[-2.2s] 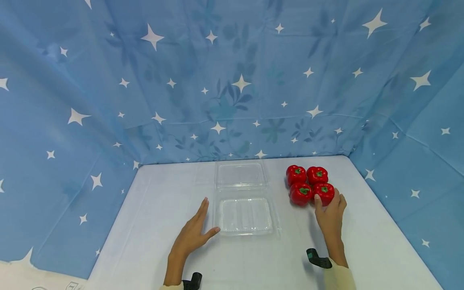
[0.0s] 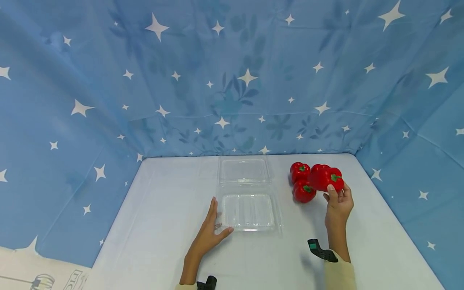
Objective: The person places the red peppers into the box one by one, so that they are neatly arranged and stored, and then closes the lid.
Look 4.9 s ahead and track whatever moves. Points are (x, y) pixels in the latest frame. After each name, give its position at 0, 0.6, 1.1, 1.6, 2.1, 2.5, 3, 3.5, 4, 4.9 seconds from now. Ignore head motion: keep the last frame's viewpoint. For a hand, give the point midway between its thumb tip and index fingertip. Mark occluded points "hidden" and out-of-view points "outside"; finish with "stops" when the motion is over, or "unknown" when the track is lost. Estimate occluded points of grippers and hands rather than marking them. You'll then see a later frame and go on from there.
red bell pepper: (330, 180) (276, 183) (251, 196) (245, 200) (246, 201) (244, 200) (236, 198) stops
right hand: (337, 181) (285, 183) (255, 198) (248, 199) (252, 200) (249, 200) (243, 199) (241, 198) (241, 198) (246, 196)

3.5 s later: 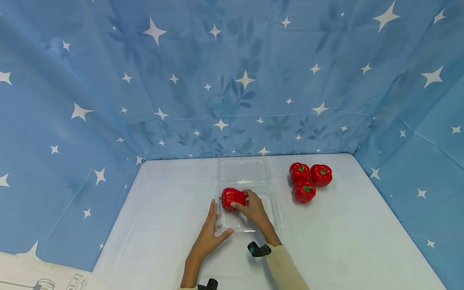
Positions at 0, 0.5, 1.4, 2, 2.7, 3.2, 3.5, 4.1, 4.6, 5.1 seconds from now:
right hand: (240, 199) (241, 199) (246, 197) (279, 183) (314, 191) (311, 192) (310, 192) (311, 193) (313, 195) (318, 193)

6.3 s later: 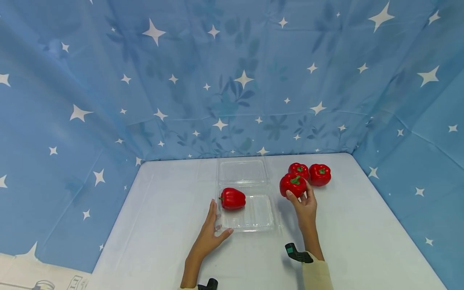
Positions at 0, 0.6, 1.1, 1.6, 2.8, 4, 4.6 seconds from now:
red bell pepper: (293, 185) (280, 187) (279, 190) (277, 189) (261, 194) stops
right hand: (299, 185) (286, 187) (283, 187) (287, 183) (263, 194) (261, 199) (262, 198)

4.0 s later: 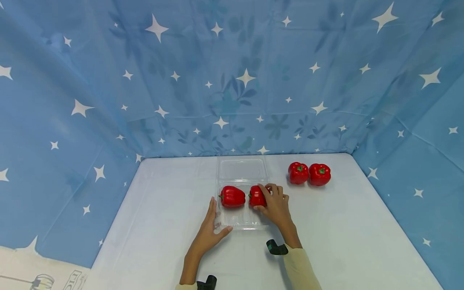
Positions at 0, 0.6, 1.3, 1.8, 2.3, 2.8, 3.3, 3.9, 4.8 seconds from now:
right hand: (261, 197) (262, 197) (262, 196) (262, 197) (263, 197) (266, 193) (293, 184) (322, 180) (326, 181)

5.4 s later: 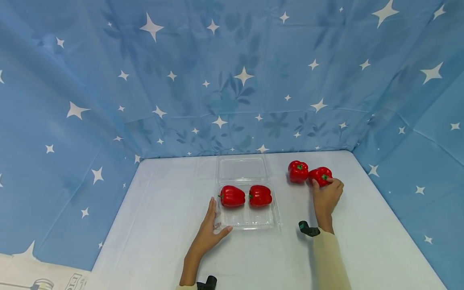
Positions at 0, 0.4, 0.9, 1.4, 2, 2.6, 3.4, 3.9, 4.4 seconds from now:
red bell pepper: (320, 176) (324, 180) (329, 182) (332, 184) (328, 186) (319, 184) (300, 188) (283, 191) (265, 203)
right hand: (328, 180) (334, 180) (337, 182) (339, 181) (335, 181) (326, 179) (308, 184) (290, 191) (270, 201)

